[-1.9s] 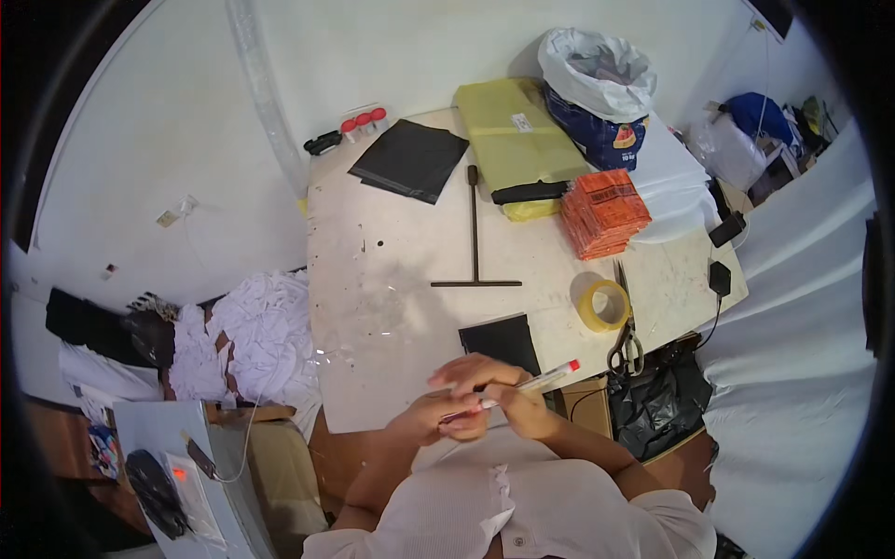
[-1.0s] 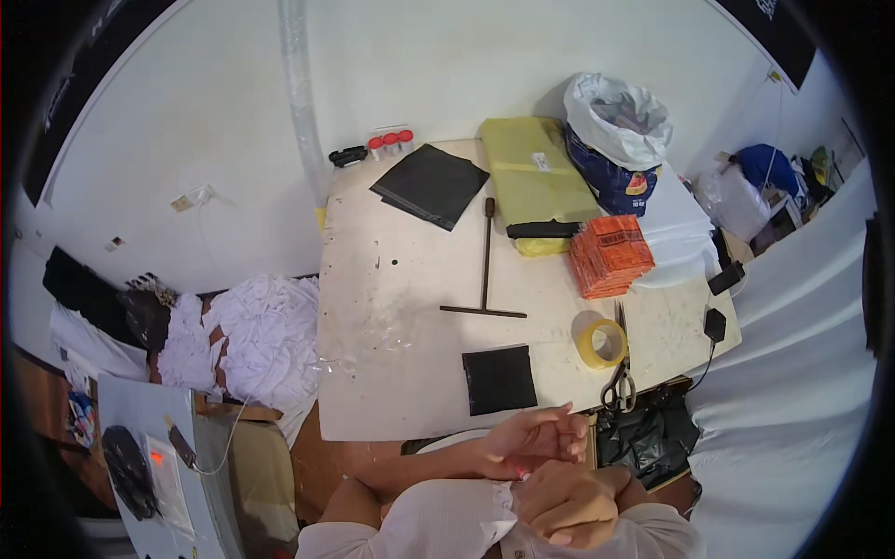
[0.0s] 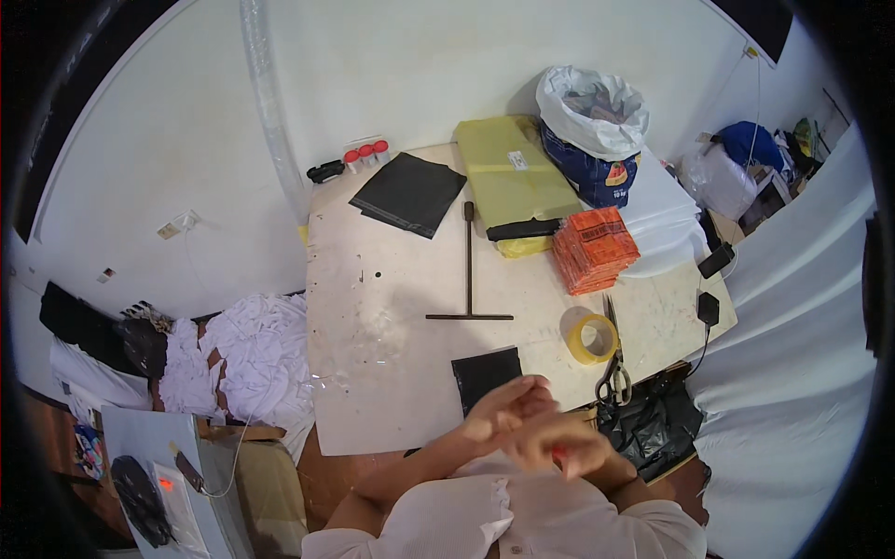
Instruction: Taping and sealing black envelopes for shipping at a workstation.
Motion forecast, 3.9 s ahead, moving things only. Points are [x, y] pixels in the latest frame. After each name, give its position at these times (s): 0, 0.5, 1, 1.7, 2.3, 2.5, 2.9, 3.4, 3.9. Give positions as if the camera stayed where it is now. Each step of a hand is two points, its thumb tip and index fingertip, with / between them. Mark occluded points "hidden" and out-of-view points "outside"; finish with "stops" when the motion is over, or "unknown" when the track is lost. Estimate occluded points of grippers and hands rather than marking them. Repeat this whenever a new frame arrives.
white marker with red ends: [558, 456] [479, 348] [548, 338] [564, 345] [563, 341] [567, 340] [571, 343] [533, 341] [472, 321]
left hand: [522, 379]/[542, 388] [435, 394]/[433, 374] [459, 388]/[455, 390] [451, 402]/[445, 406] [451, 402]/[444, 405] [449, 403]/[443, 405] [447, 413]/[444, 409] [433, 405]/[435, 400] [425, 397]/[433, 401]
right hand: [558, 476]/[550, 468] [498, 308]/[484, 316] [560, 334]/[553, 339] [569, 338]/[568, 341] [568, 337]/[568, 339] [574, 334]/[573, 336] [572, 336]/[572, 339] [542, 340]/[538, 337] [524, 355]/[533, 340]

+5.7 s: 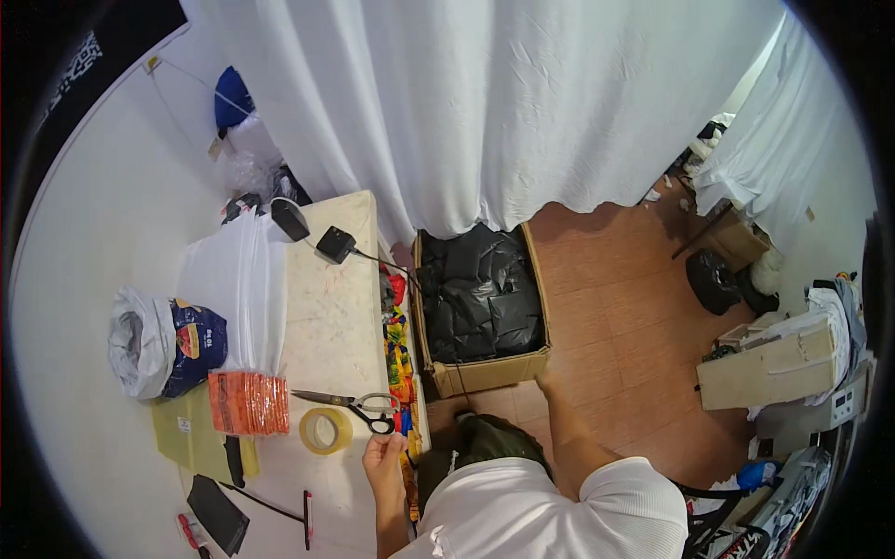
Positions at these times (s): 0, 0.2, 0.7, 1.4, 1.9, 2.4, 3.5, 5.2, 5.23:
black plastic mailer: [218, 514] [218, 514] [218, 514] [218, 514] [218, 514] [213, 510] outside [319, 548] [319, 550]
left hand: [395, 438]/[395, 439] [404, 427]/[409, 428] [377, 494]/[377, 491] outside outside [285, 554]/[290, 548] outside [331, 532]/[302, 541] [330, 533]/[301, 541]
right hand: [530, 378]/[533, 377] [514, 315]/[511, 315] [340, 377]/[339, 377] [275, 523]/[272, 522] [259, 509]/[251, 504] [249, 512]/[248, 510] outside [318, 533]/[310, 534] [317, 533]/[309, 534]

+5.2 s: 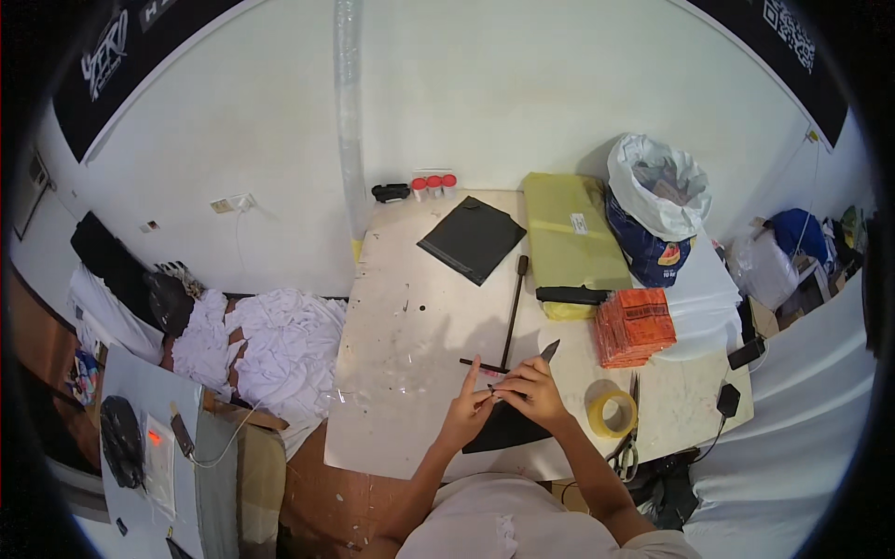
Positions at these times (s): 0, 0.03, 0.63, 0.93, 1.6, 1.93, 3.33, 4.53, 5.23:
white marker with red ends: [495, 373] [495, 373] [495, 373] [495, 373] [495, 373] [495, 373] [495, 373] [523, 340] [515, 325]
black plastic mailer: [512, 416] [511, 418] [514, 422] [518, 409] [519, 415] [526, 415] [520, 424] [532, 437] [538, 429]
metal T-handle wrench: [512, 323] [512, 323] [512, 323] [512, 323] [512, 323] [512, 323] [512, 323] [516, 287] [514, 282]
clear adhesive backing strip: hidden hidden hidden [541, 374] [442, 381] [394, 382] hidden hidden hidden
left hand: [489, 399]/[475, 361] [490, 399]/[477, 361] [498, 404]/[492, 368] [483, 401]/[473, 367] [469, 389]/[446, 373] [486, 410]/[472, 387] [485, 407]/[469, 364] [517, 343]/[527, 327] [477, 408]/[489, 410]
right hand: [501, 394]/[500, 385] [503, 394]/[501, 385] [505, 398]/[508, 392] [583, 348]/[578, 348] [661, 380]/[657, 372] [421, 386]/[413, 377] [557, 415]/[572, 379] [567, 437]/[582, 404] [563, 414]/[595, 348]

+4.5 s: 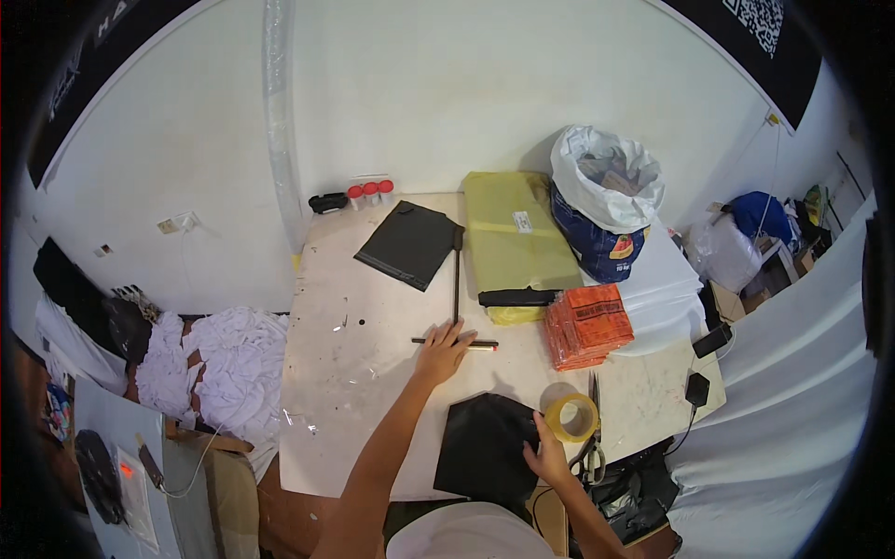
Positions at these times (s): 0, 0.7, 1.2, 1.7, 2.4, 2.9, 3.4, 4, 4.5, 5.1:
white marker with red ends: [468, 348] [458, 333] stops
black plastic mailer: [488, 447] [489, 442] [521, 444] [487, 435] [466, 411] [471, 412] [470, 410] [470, 415] stops
left hand: [464, 351]/[473, 334] [427, 421]/[441, 422] [466, 421]/[485, 426] [457, 426]/[454, 403] [426, 386]/[428, 377] [431, 384]/[436, 372] [422, 355]/[423, 360] [424, 361]/[425, 361] [422, 373]/[424, 370] [420, 388]/[424, 383]
right hand: [526, 444]/[538, 410] [514, 426]/[542, 353] [554, 443]/[601, 369] [527, 417]/[527, 399] [511, 381]/[516, 382] [513, 365]/[512, 359] [514, 372]/[511, 358] [521, 370]/[512, 363] [521, 382]/[517, 376] [522, 393]/[517, 387]

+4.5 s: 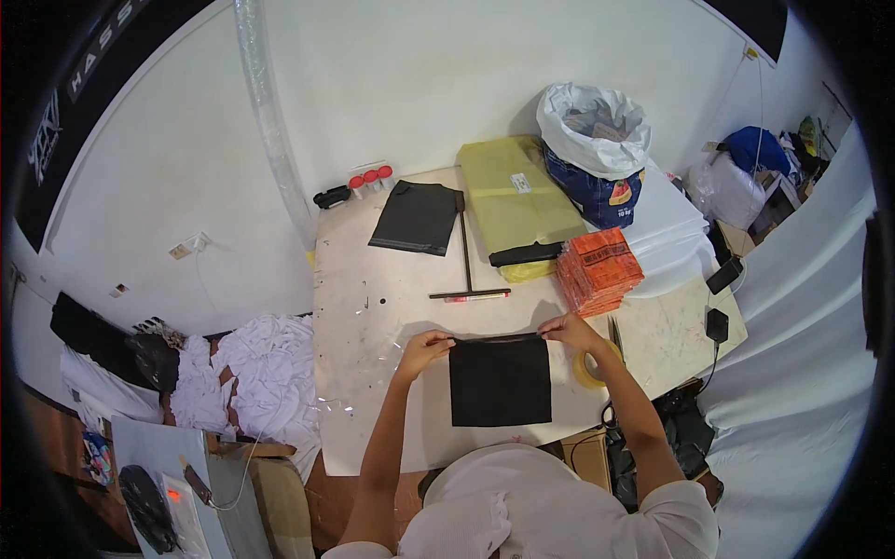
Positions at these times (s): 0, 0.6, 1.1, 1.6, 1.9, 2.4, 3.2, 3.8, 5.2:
black plastic mailer: [499, 380] [501, 382] [500, 382] [496, 382] [499, 384] [487, 364] [478, 361] [485, 358] [496, 368]
orange wrapped packet: [608, 261] [608, 261] [608, 261] [608, 261] [608, 261] [603, 259] [641, 314] [605, 366] [605, 366]
left hand: [449, 341]/[450, 338] [449, 356]/[452, 351] [449, 363]/[452, 357] [479, 369]/[478, 346] [483, 371]/[472, 342] [515, 396]/[511, 368] [506, 390]/[505, 384] [510, 384]/[505, 380] [488, 361]/[486, 364]
right hand: [545, 337]/[540, 332] [547, 348]/[541, 343] [548, 351]/[541, 349] [489, 377]/[490, 348] [516, 361]/[531, 333] [628, 257]/[641, 258] [675, 302]/[677, 286] [527, 384]/[529, 393] [545, 402]/[543, 407]

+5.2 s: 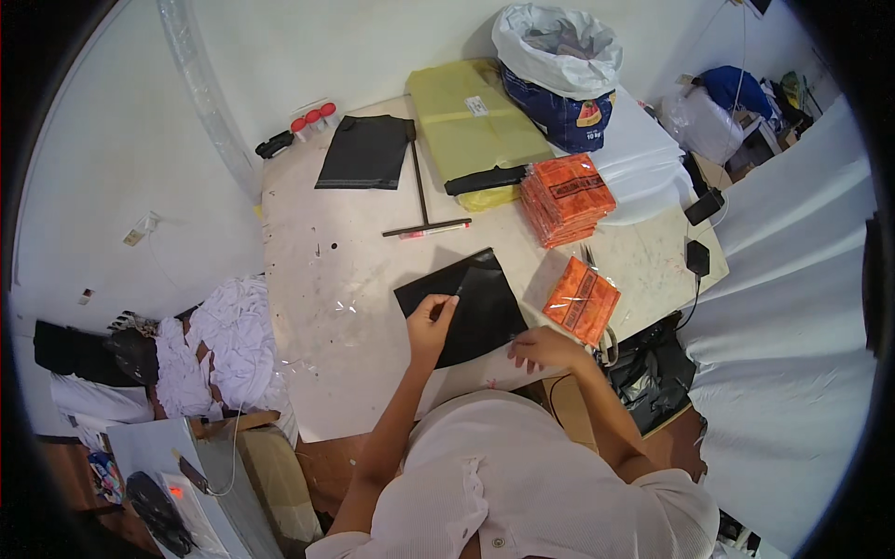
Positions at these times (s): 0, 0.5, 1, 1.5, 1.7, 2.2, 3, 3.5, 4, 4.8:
black plastic mailer: [463, 307] [466, 306] [448, 314] [490, 295] [493, 279] [468, 263] [457, 256] [440, 249] [430, 248] [411, 253]
orange wrapped packet: [582, 299] [584, 304] [513, 311] hidden hidden hidden hidden hidden hidden hidden
left hand: [454, 301]/[452, 304] [450, 290]/[449, 292] [474, 289]/[468, 290] [561, 354]/[564, 346] [402, 337]/[363, 282] [343, 263]/[360, 222] [343, 257]/[358, 216] [364, 275]/[377, 245] [355, 289]/[373, 254] [374, 284]/[396, 258]
right hand: [519, 341]/[518, 346] [604, 312]/[613, 317] [540, 319]/[532, 303] [520, 296]/[491, 281] [535, 266]/[494, 247] [509, 247]/[472, 234] [461, 271]/[458, 227] [487, 252]/[484, 226] [495, 231]/[469, 226] [480, 221]/[470, 167]

